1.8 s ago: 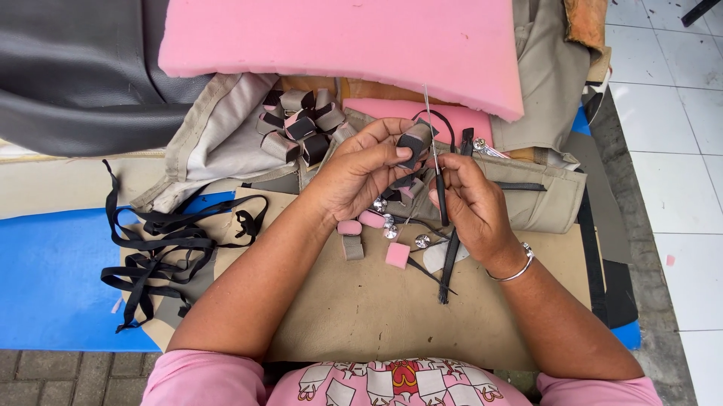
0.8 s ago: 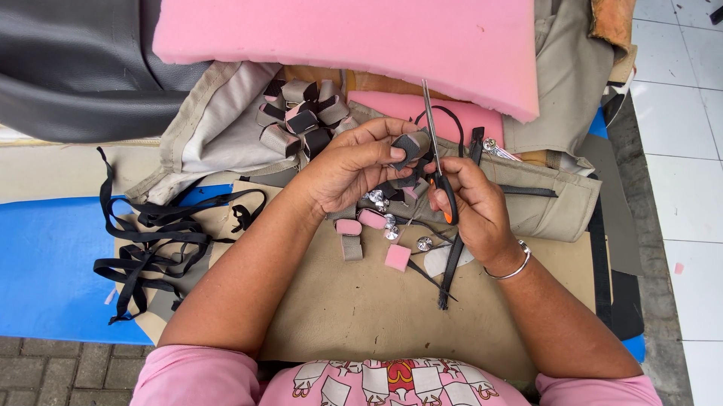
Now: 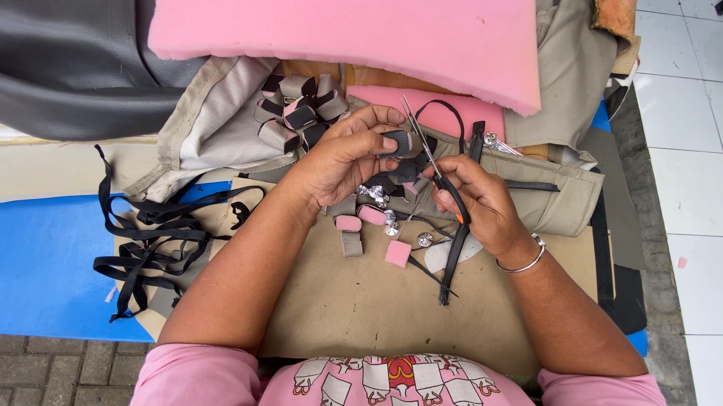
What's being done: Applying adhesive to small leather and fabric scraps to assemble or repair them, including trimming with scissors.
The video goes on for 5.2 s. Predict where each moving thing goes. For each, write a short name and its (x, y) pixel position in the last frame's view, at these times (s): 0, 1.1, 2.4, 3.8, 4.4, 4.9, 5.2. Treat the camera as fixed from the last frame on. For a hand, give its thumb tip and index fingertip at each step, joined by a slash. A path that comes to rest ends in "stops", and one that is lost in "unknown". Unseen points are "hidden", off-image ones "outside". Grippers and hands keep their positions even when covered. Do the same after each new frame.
orange-handled scissors: (435, 169) (432, 163) (435, 165) (450, 157) (419, 235) (410, 232) (410, 232)
grey leather-wrapped foam piece: (401, 143) (409, 143) (404, 127) (316, 80) stops
small glue tube: (500, 144) (500, 144) (500, 144) (500, 144) (500, 144) (489, 136) (495, 139)
left hand: (393, 145)/(403, 119) (411, 147)/(409, 115) (408, 135)/(407, 116) (334, 94)/(305, 49) (366, 193)/(365, 170) (343, 212)/(350, 184) (363, 237)/(359, 188)
right hand: (438, 192)/(426, 175) (432, 196)/(439, 163) (419, 191)/(433, 162) (465, 180)/(458, 146) (443, 249)/(423, 216) (497, 142)/(493, 121) (505, 135)/(506, 129)

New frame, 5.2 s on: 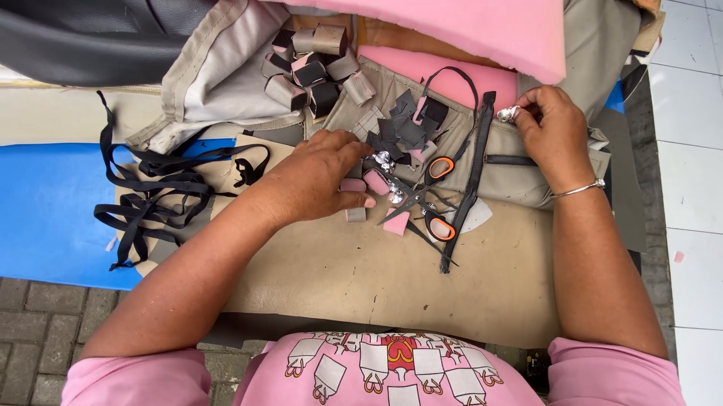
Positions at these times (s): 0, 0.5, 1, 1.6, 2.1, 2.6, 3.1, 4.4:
pink foam piece with dark leather wrap: (351, 163) (352, 161) (353, 159) (419, 107) (413, 84) (413, 89) (418, 87) (422, 84)
small glue tube: (509, 114) (557, 108) (481, 118) (477, 102) (471, 103) (466, 78) (472, 84) (476, 68)
left hand: (370, 203)/(369, 154) (368, 187)/(383, 164) (354, 184)/(378, 146) (417, 123)/(424, 95) (421, 91)/(418, 76) (411, 72)/(423, 79) (409, 70)/(417, 73) (424, 82)/(424, 61)
right hand: (520, 111)/(522, 105) (568, 80)/(589, 81) (475, 100)/(481, 103) (472, 83)/(474, 77) (453, 106)/(442, 90) (476, 75)/(447, 57) (446, 106)/(453, 59) (470, 66)/(473, 66)

